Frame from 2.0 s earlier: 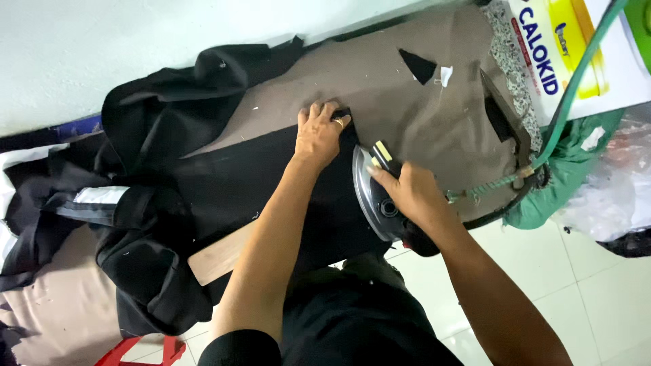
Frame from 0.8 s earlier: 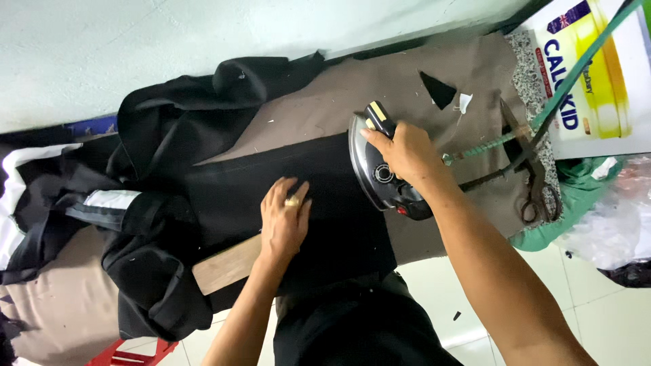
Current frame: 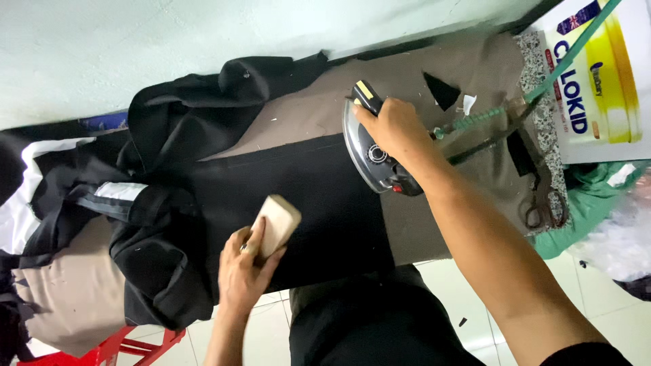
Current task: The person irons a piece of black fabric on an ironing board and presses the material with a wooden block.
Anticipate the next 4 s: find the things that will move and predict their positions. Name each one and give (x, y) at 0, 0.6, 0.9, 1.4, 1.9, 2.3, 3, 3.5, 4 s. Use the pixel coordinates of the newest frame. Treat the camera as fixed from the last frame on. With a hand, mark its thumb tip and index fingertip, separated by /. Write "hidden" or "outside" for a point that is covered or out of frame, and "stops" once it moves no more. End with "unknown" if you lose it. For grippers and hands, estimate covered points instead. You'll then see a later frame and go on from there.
black and silver steam iron: (382, 147) (404, 242) (406, 248) (410, 247) (418, 285) (450, 290) (404, 201) (404, 160) (436, 127)
wooden block: (270, 230) (357, 136) (363, 135) (362, 130) (362, 161) (368, 203) (385, 262) (383, 250) (365, 159)
left hand: (284, 249)/(269, 216) (376, 131)/(355, 103) (381, 129)/(364, 98) (379, 127)/(363, 98) (383, 158)/(361, 128) (387, 198)/(364, 174) (401, 259)/(385, 238) (399, 242)/(382, 222) (383, 159)/(366, 136)
right hand: (353, 113)/(380, 130) (388, 226)/(413, 228) (385, 236)/(409, 238) (386, 234)/(412, 242) (397, 268)/(422, 264) (430, 265)/(461, 275) (374, 205)/(397, 190) (366, 151)/(398, 143) (428, 126)/(439, 125)

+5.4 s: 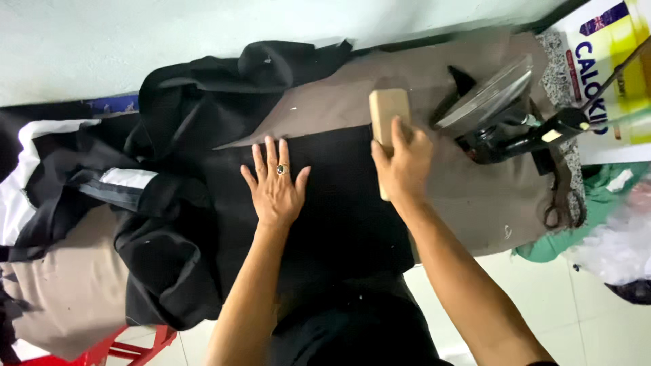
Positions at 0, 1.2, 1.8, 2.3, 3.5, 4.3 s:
wooden block: (393, 140) (398, 83) stops
left hand: (311, 169)/(283, 141) (207, 167)/(203, 159) (154, 152)/(150, 150) (319, 200)/(301, 172) (343, 255)/(320, 219) (390, 222)/(377, 189)
right hand: (374, 144)/(395, 122) (387, 135)/(395, 129) (343, 86)/(352, 75) (404, 245)/(403, 229) (384, 268)/(389, 228) (399, 264)/(400, 235)

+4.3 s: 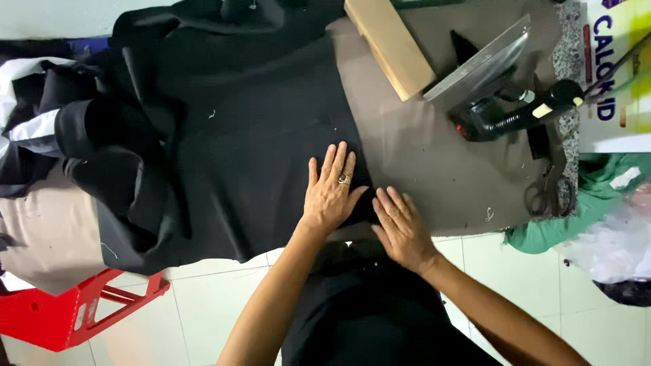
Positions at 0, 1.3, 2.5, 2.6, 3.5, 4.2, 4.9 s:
black and silver steam iron: (490, 87) (490, 87) (369, 139) (362, 127) (380, 187) (390, 238) (416, 269)
left hand: (366, 190)/(355, 155) (355, 131)/(351, 91) (362, 213)/(367, 200) (363, 215)/(369, 201) (338, 230)/(338, 210) (288, 182)/(267, 158) (356, 215)/(346, 182)
right hand: (367, 232)/(371, 203) (355, 252)/(362, 220) (339, 107)/(378, 124) (333, 97)/(372, 114) (358, 155)/(391, 169) (373, 217)/(405, 232) (399, 263)/(422, 256)

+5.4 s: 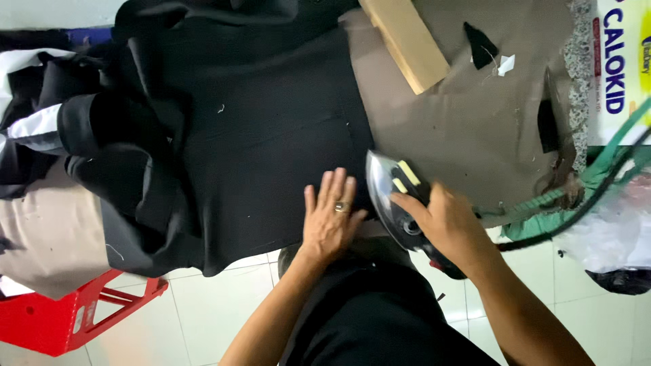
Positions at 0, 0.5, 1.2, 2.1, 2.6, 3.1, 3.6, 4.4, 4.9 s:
black and silver steam iron: (407, 210) (390, 183) (393, 196) (387, 196) (438, 220) (492, 226) (401, 123) (408, 194) (453, 219)
wooden block: (404, 38) (404, 38) (404, 38) (410, 34) (357, 131) (386, 202) (393, 234) (295, 213) (369, 174)
left hand: (366, 217)/(356, 180) (329, 194)/(309, 162) (350, 90)/(345, 53) (400, 51)/(425, 31) (378, 137)/(351, 109) (400, 203)/(382, 179) (408, 237)/(394, 214) (314, 209)/(290, 190) (383, 182)/(362, 155)
right hand: (397, 192)/(429, 209) (373, 156)/(406, 172) (377, 171)/(412, 186) (376, 174)/(397, 199) (412, 237)/(441, 222) (465, 215)/(495, 209) (360, 107)/(396, 100) (387, 212)/(404, 193) (426, 220)/(450, 209)

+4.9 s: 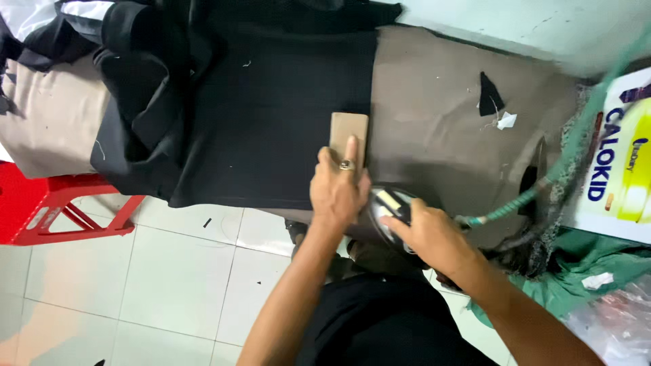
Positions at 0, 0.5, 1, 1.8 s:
black and silver steam iron: (409, 230) (422, 159) (412, 120) (482, 120)
wooden block: (347, 157) (354, 169) (355, 193) (365, 129)
left hand: (359, 175)/(348, 141) (368, 184)/(359, 151) (373, 205)/(363, 172) (394, 133)/(368, 99)
right hand: (383, 220)/(410, 223) (402, 133)/(432, 147) (385, 87)/(421, 106) (475, 144)/(487, 149)

